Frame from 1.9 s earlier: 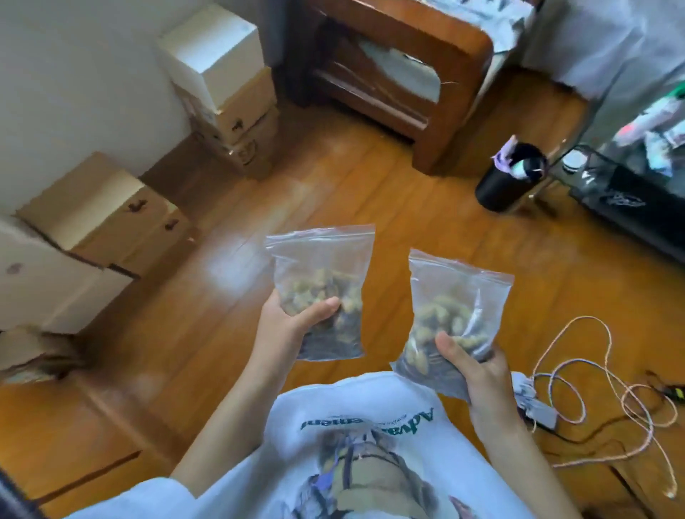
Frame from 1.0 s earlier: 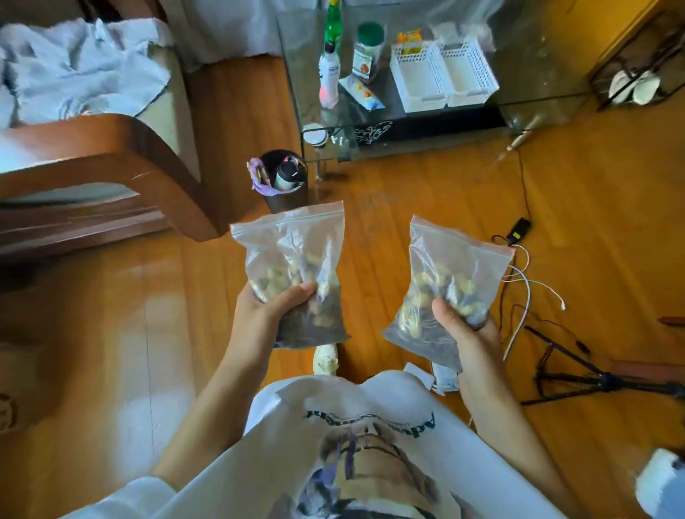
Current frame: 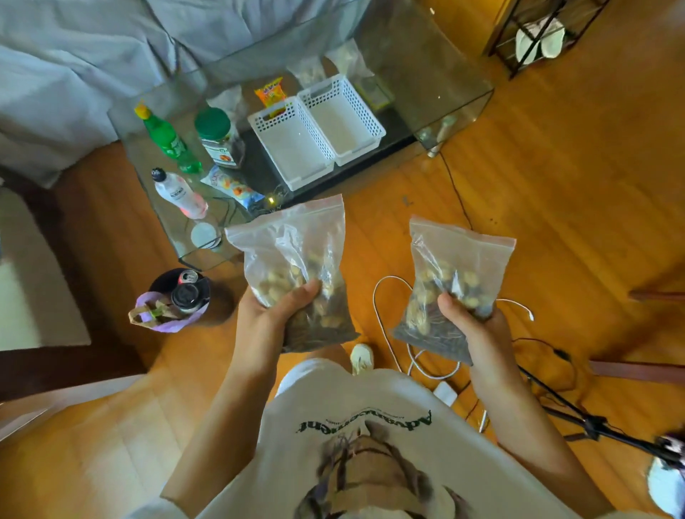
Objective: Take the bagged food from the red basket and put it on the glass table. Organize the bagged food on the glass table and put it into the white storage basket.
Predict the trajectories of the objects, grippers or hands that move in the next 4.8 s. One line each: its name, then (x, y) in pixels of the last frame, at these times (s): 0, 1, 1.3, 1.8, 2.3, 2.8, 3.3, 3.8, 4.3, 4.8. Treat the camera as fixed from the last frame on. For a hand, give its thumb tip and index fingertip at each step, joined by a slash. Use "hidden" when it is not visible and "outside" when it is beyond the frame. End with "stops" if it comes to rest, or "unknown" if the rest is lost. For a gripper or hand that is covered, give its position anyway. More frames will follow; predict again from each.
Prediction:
clear zip bag of peanuts and seeds: (295, 273) (311, 28) (312, 33) (326, 110) (327, 117) (325, 120) (326, 118) (334, 93) (323, 95) (319, 92)
clear zip bag of peanuts and seeds: (453, 287) (427, 17) (393, 7) (349, 98) (341, 107) (347, 102) (349, 111) (332, 106) (324, 118) (322, 109)
left hand: (315, 289)/(307, 268) (326, 4)/(320, 8) (313, 4)/(310, 14) (329, 98)/(323, 103) (324, 104)/(327, 106) (328, 110)/(322, 110) (324, 112)/(325, 113) (314, 79)/(324, 79) (309, 76)/(311, 80) (306, 72)/(308, 77)
right hand: (438, 303)/(441, 285) (411, 9)/(420, 3) (383, 7)/outside (346, 90)/(349, 85) (343, 93)/(345, 99) (349, 93)/(351, 88) (352, 101)/(354, 103) (342, 88)/(334, 90) (327, 99)/(322, 102) (328, 89)/(322, 90)

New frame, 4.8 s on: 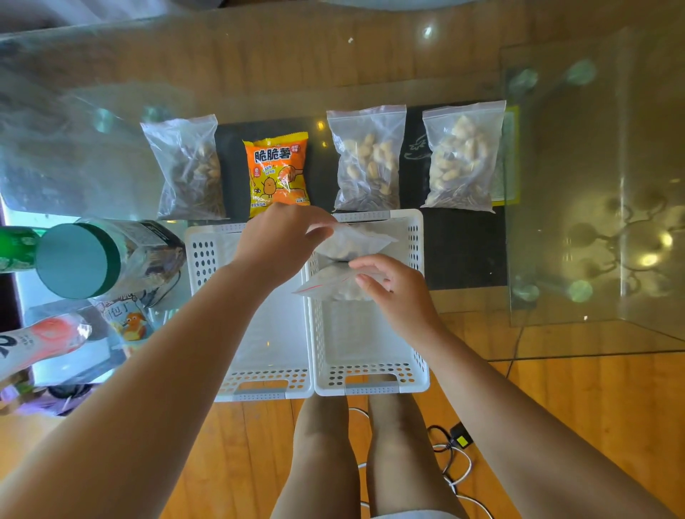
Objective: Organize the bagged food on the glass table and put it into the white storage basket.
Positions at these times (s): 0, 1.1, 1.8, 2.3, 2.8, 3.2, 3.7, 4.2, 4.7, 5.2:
clear zip bag of peanuts and seeds: (367, 158) (371, 169) (386, 175) (389, 162) (394, 144) (358, 321) (385, 392) (371, 369) (362, 365) (360, 360)
clear zip bag of peanuts and seeds: (462, 156) (461, 174) (476, 201) (461, 195) (478, 206) (505, 289) (400, 362) (338, 332) (348, 322) (355, 321)
left hand: (328, 222)/(336, 215) (368, 118)/(367, 123) (378, 148)/(382, 148) (363, 162)/(353, 188) (370, 143)/(355, 181) (319, 330)/(351, 272) (348, 405)/(372, 394) (345, 375)/(360, 373) (333, 362)/(331, 340) (331, 387)/(308, 326)
right hand: (358, 276)/(347, 265) (471, 143)/(465, 133) (477, 183)/(483, 188) (490, 189)/(482, 203) (502, 207)/(518, 234) (542, 299)/(533, 276) (423, 368)/(426, 389) (340, 330)/(344, 331) (349, 321)/(360, 295) (392, 288)/(375, 291)

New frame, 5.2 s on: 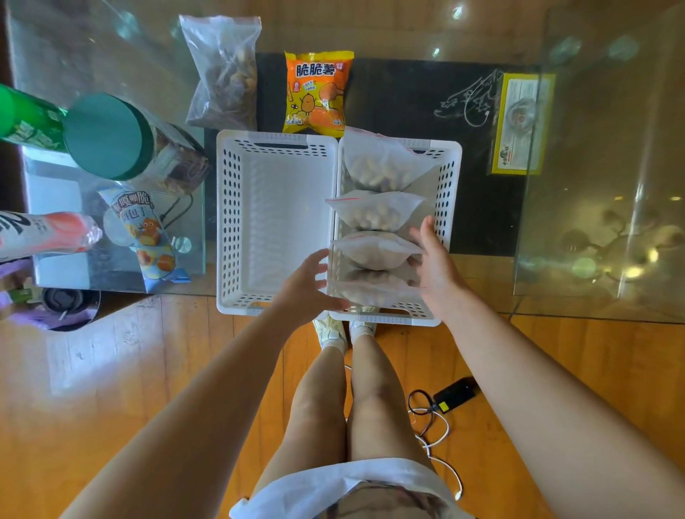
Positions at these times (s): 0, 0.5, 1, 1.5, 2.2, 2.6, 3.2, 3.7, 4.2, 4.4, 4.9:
clear zip bag of seeds and nuts: (224, 73) (224, 73) (224, 73) (236, 87) (185, 56) (188, 51) outside (569, 237) (465, 236) (443, 233) (459, 234)
clear jar with green lid: (135, 143) (135, 143) (147, 145) (156, 150) (162, 155) (168, 157) (153, 151) (135, 147) stops
left hand: (349, 308)/(329, 253) (282, 223)/(256, 176) (168, 145)/(130, 90) (172, 152)/(144, 96) (174, 155)/(144, 99) (173, 153)/(146, 100) (169, 143)/(136, 55) (441, 259)/(460, 239) (397, 257)/(412, 243) (397, 261)/(411, 249) (396, 227)/(389, 231)
right hand: (425, 215)/(401, 224) (404, 163)/(392, 160) (210, 62)/(206, 57) (220, 22)/(229, 16) (181, 30)/(191, 45) (197, 42)/(200, 57) outside/(385, 50) (568, 233)/(597, 287) (464, 235)/(474, 267) (443, 232)/(443, 258) (473, 244)/(498, 200)

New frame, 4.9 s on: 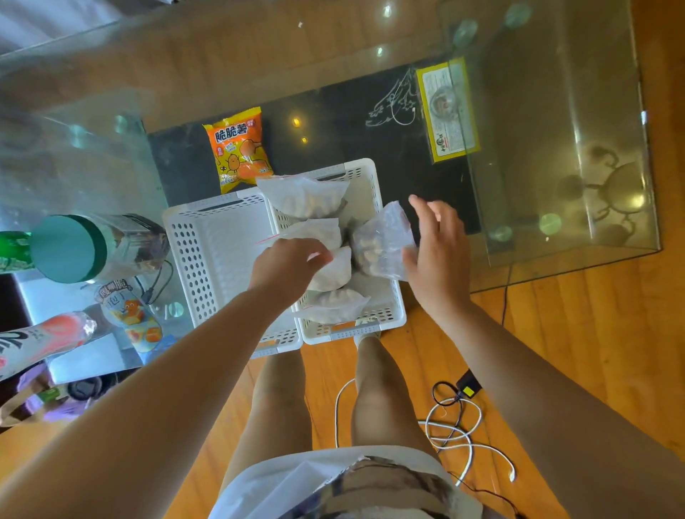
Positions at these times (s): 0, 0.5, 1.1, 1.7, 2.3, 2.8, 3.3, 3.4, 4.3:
orange snack packet: (240, 150) (240, 150) (240, 150) (235, 148) (181, 156) (227, 268) (252, 275) (251, 274) (256, 272)
blue and white snack packet: (133, 315) (133, 315) (133, 315) (134, 307) (101, 339) (167, 287) (212, 266) stops
left hand: (328, 250)/(328, 254) (320, 242)/(327, 244) (139, 301)/(140, 287) (147, 320)/(132, 319) (118, 355)/(112, 352) (180, 318)/(167, 303) (214, 307)/(216, 293) (215, 306)/(215, 289) (227, 315)/(219, 274)
right hand: (404, 245)/(410, 201) (371, 264)/(372, 218) (215, 195)/(207, 173) (241, 163)/(232, 126) (187, 173)/(183, 129) (234, 290)/(224, 247) (264, 295)/(250, 256) (265, 295)/(250, 257) (260, 296)/(265, 255)

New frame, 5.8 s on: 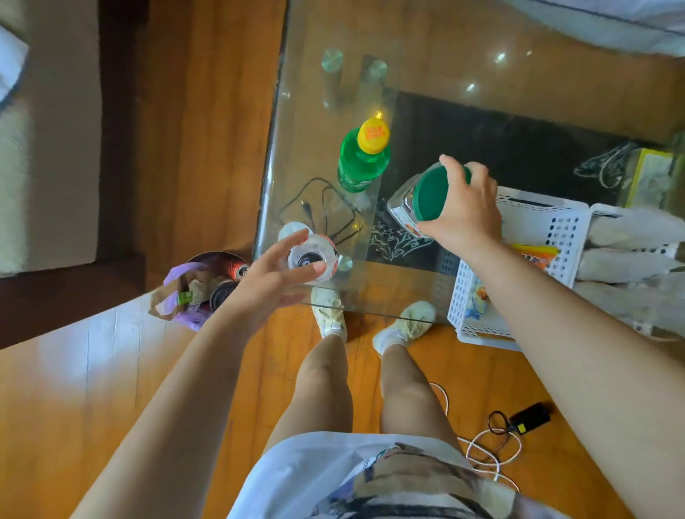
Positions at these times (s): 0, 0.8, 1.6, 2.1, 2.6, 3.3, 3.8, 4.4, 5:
clear jar with green lid: (426, 197) (442, 282) (437, 280) (437, 280) (437, 280) (435, 278) (440, 270) stops
white and pink drink bottle: (314, 257) (399, 239) (456, 218) (471, 223) (473, 229) (480, 227) (482, 223) stops
green soda bottle with yellow cap: (364, 155) (364, 155) (364, 155) (386, 172) (450, 219) (445, 215) stops
left hand: (330, 264)/(317, 229) (426, 247)/(404, 217) (366, 152)/(337, 154) (411, 147)/(379, 142) (483, 205)/(470, 194) (433, 294)/(418, 274) (436, 280)/(416, 255) (436, 280)/(413, 254) (436, 271)/(416, 257)
right hand: (418, 223)/(444, 156) (437, 315)/(442, 252) (464, 224)/(467, 194) (480, 228)/(486, 199) (477, 234)/(487, 205) (479, 237)/(484, 206) (483, 237)/(480, 203) (482, 233)/(483, 204) (479, 251)/(500, 214)

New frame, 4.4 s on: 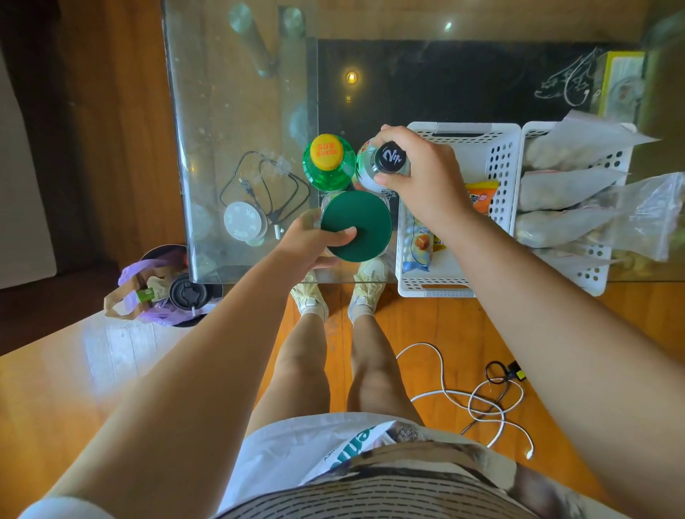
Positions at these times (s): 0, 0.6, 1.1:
left hand: (352, 236)/(335, 214) (350, 227)/(336, 216) (346, 227)/(320, 217)
right hand: (378, 176)/(373, 144) (380, 196)/(403, 152) (377, 237)/(379, 216)

